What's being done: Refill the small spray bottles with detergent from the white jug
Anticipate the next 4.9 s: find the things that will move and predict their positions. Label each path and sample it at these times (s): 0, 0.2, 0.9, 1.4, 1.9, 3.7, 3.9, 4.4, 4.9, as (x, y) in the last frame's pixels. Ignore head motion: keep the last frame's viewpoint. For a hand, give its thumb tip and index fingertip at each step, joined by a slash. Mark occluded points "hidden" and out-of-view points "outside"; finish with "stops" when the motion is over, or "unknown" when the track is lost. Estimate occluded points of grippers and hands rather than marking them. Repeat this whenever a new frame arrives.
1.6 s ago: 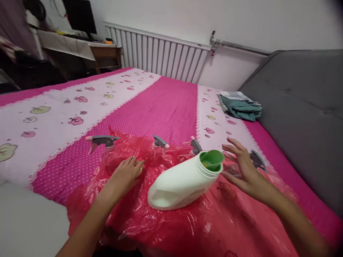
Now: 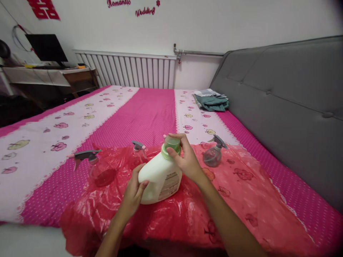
white detergent jug: (161, 178) (157, 178) (159, 180) (155, 183) (157, 180) (267, 219) (305, 241) (292, 183) (251, 170)
translucent green jug cap: (172, 146) (170, 145) (171, 153) (168, 153) (173, 150) (305, 175) outside outside (270, 140)
left hand: (147, 176)/(145, 165) (147, 177)/(144, 166) (145, 182)/(143, 171) (147, 189)/(139, 177) (148, 186)/(141, 175) outside/(255, 226) outside/(300, 251) (178, 213)/(181, 213) (161, 214)/(163, 212)
right hand: (165, 146)/(168, 136) (160, 147)/(171, 137) (167, 166)/(170, 133) (156, 156)/(161, 154) (159, 149)/(164, 150) (282, 248)/(244, 228) (322, 251)/(279, 233) (300, 190)/(299, 206) (249, 175)/(252, 181)

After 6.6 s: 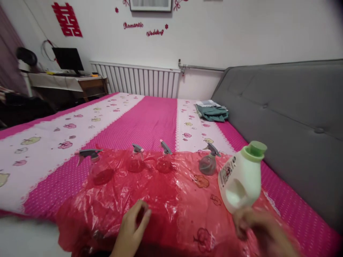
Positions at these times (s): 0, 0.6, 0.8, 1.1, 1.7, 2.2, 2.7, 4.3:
small clear spray bottle: (165, 164) (165, 164) (165, 164) (165, 164) (165, 164) (165, 164) (163, 162) (161, 192)
grey spray head with tube: (166, 148) (166, 148) (166, 148) (166, 148) (166, 148) (166, 148) (164, 145) (157, 175)
left hand: (151, 205)/(149, 213) (134, 78)/(154, 125) (120, 80)/(147, 127) (122, 82)/(144, 140) (117, 107)/(137, 172) (140, 143)/(150, 180) (139, 241)/(139, 249) (153, 184)/(148, 179)
right hand: (258, 203)/(239, 218) (273, 99)/(237, 140) (266, 103)/(235, 144) (254, 113)/(230, 157) (287, 145)/(239, 188) (229, 148)/(211, 168) (157, 152)/(164, 147) (159, 198)/(162, 177)

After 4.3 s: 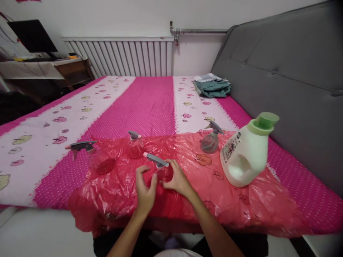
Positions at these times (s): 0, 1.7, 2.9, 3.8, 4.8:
small clear spray bottle: (163, 176) hidden (180, 170) (170, 164) (171, 163)
grey spray head with tube: (157, 161) (182, 150) (163, 145) (147, 166) (144, 166)
left hand: (154, 171)/(148, 166) (182, 158)/(182, 152) (176, 152)/(172, 145) (140, 170)/(145, 168) (143, 172)/(144, 159)

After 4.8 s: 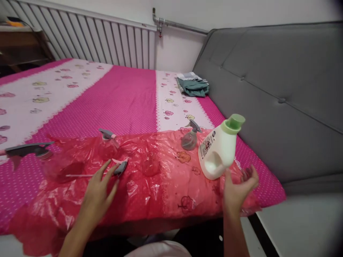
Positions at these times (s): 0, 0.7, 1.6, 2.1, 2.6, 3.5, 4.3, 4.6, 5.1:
white detergent jug: (218, 151) (220, 151) (240, 149) (233, 161) (205, 164) (202, 165) (202, 165) (202, 166) (203, 172)
translucent green jug cap: (234, 124) (238, 125) (278, 123) (272, 125) (216, 137) (212, 137) (212, 138) (211, 140) (210, 141)
small clear spray bottle: (150, 165) (150, 165) (149, 162) (153, 163) (145, 176) (146, 161) (146, 165) stops
left hand: (117, 178)/(118, 163) (137, 188)/(140, 177) (155, 165)/(152, 154) (159, 167)/(154, 152) (150, 177)/(144, 162) (151, 159)/(146, 150) (154, 164)/(141, 143) (175, 161)/(174, 141) (223, 146)/(221, 134)
right hand: (224, 167)/(246, 164) (220, 154)/(223, 156) (245, 157)/(248, 159) (248, 172)/(247, 170) (213, 172)/(217, 174) (211, 171)/(215, 175) (211, 172)/(215, 177) (209, 174)/(215, 178) (205, 175)/(212, 177)

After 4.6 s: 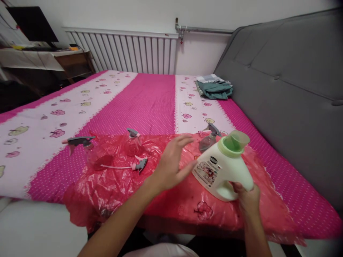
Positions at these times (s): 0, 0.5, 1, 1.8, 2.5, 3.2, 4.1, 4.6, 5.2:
white detergent jug: (222, 171) (223, 177) (227, 181) (229, 183) (223, 173) stops
translucent green jug cap: (235, 143) (233, 144) (238, 147) (235, 146) (166, 163) (126, 183) (113, 162) (116, 160) (119, 163)
left hand: (195, 160)/(195, 141) (250, 150)/(247, 138) (250, 149)/(247, 132) (244, 165)/(239, 127) (174, 169)/(157, 150) (129, 184)/(122, 179) (118, 165)/(104, 156) (122, 163)/(111, 158) (124, 169)/(114, 163)
right hand: (231, 180)/(237, 187) (226, 181)/(234, 185) (224, 180)/(234, 183) (224, 181)/(235, 187) (225, 182)/(236, 189) (225, 182)/(239, 191) stops

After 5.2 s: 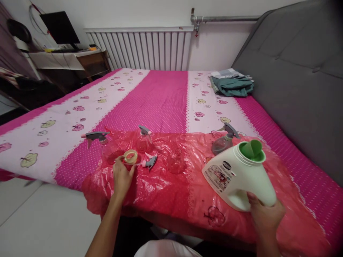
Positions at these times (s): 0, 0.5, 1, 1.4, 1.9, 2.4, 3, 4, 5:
white detergent jug: (239, 177) (238, 177) (240, 175) (239, 173) (240, 170) (237, 168) (275, 170) (265, 172) (253, 176)
small clear spray bottle: (175, 162) (175, 162) (175, 162) (175, 162) (175, 162) (175, 162) (177, 158) (179, 158) (187, 168)
left hand: (135, 164)/(126, 157) (182, 174)/(184, 163) (251, 169)/(246, 140) (250, 167)/(244, 140) (250, 169)/(243, 140) (182, 162)/(171, 151) (181, 159)/(177, 148) (182, 161)/(180, 149) (190, 173)/(190, 159)
right hand: (245, 189)/(255, 197) (243, 187)/(255, 196) (245, 185)/(257, 184) (238, 197)/(245, 188) (280, 183)/(253, 163) (278, 183)/(264, 163) outside/(298, 156) (307, 162)/(297, 163) (251, 162)/(261, 165)

